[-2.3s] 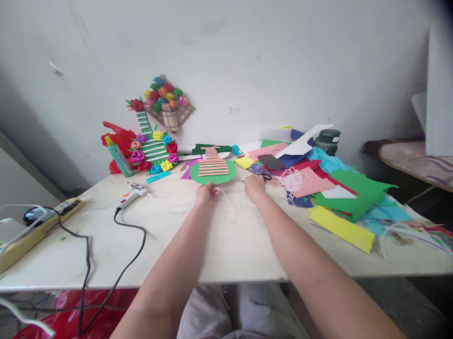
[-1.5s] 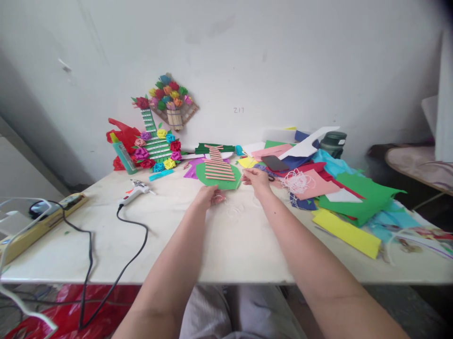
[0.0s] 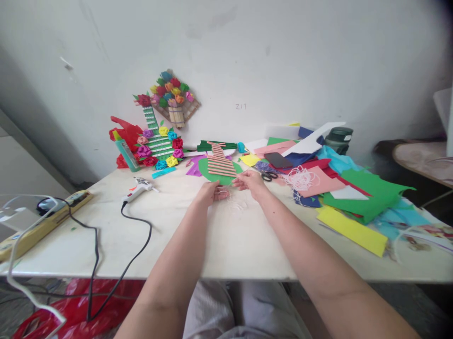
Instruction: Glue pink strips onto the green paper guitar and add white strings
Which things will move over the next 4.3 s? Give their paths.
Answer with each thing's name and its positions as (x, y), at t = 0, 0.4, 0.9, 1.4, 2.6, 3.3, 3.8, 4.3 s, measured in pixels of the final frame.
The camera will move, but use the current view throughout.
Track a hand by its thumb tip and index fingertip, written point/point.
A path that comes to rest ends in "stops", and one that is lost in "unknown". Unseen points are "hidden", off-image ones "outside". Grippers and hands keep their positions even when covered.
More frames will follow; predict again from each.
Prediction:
right hand: (237, 175)/(240, 177) (237, 176)/(241, 177) (243, 175)/(246, 176) (241, 179)/(243, 179) (239, 183)/(239, 184) (244, 179)/(241, 181) (238, 181)/(236, 183) (233, 185)/(231, 189)

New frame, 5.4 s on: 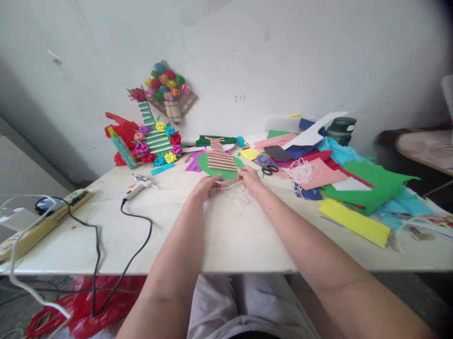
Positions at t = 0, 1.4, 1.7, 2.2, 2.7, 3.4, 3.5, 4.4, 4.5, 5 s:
green paper guitar with pink strips: (221, 161) (221, 162) (221, 163) (221, 163) (219, 162) (217, 160) (217, 160) (216, 157) (216, 157) (225, 150)
left hand: (222, 175)/(224, 181) (223, 177)/(221, 182) (223, 177)/(221, 182) (222, 177)/(222, 182) (218, 175)/(218, 179) (215, 175)/(218, 175) (216, 175)/(219, 174) (220, 177)/(220, 171) (221, 177)/(220, 172) (227, 177)/(225, 173)

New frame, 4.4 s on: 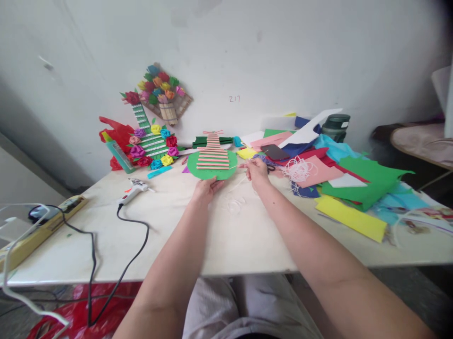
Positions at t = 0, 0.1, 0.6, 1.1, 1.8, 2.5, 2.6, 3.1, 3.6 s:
green paper guitar with pink strips: (212, 158) (212, 158) (221, 151) (220, 153) (219, 154) (228, 152) (226, 152) (217, 149) (228, 148)
left hand: (217, 178)/(217, 172) (218, 178)/(217, 173) (223, 178)/(222, 174) (224, 178)/(222, 174) (223, 177)/(221, 174) (227, 177)/(226, 172) (226, 177)/(225, 171) (220, 175)/(219, 166) (225, 176)/(225, 169)
right hand: (246, 159)/(252, 162) (249, 158)/(254, 161) (245, 161)/(249, 164) (243, 162)/(248, 165) (242, 163)/(246, 165) (231, 172)/(231, 170) (230, 173)/(229, 167) (231, 166)/(233, 163) (233, 164)/(240, 161)

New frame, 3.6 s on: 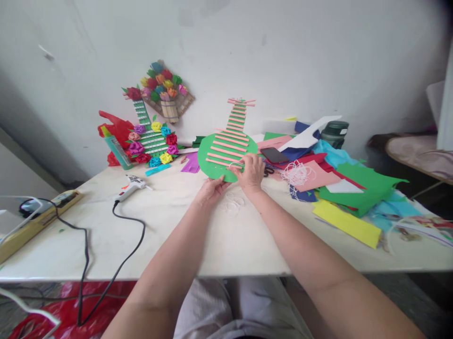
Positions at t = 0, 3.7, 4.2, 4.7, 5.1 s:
green paper guitar with pink strips: (229, 149) (227, 141) (207, 142) (217, 152) (220, 158)
left hand: (225, 177)/(225, 170) (224, 177)/(224, 168) (208, 171)/(208, 166) (212, 172)/(212, 170) (213, 173)/(214, 171)
right hand: (233, 165)/(240, 163) (246, 161)/(243, 162) (272, 163)/(268, 164) (258, 159)/(254, 161) (258, 164)/(256, 166)

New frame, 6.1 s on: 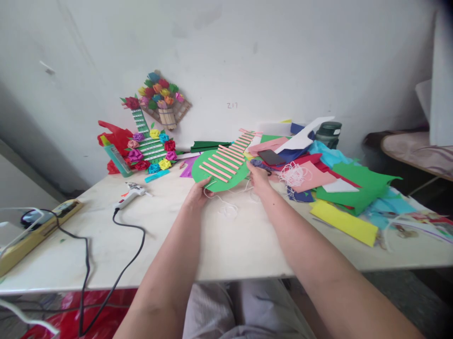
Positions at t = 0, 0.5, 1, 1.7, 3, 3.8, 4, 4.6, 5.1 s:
green paper guitar with pink strips: (224, 164) (226, 163) (217, 155) (217, 155) (207, 154) (207, 163) (209, 165) (208, 163) (206, 152)

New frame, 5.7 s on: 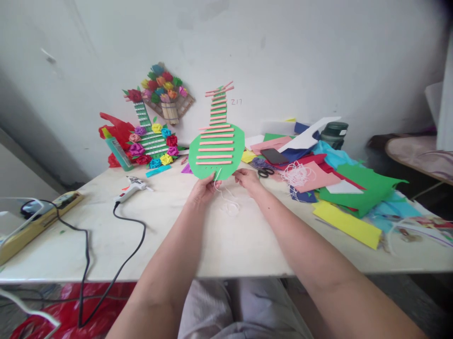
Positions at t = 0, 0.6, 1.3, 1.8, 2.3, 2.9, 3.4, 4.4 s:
green paper guitar with pink strips: (217, 144) (232, 149) (234, 152) (234, 150) (235, 150) (235, 149) (236, 152) (240, 155)

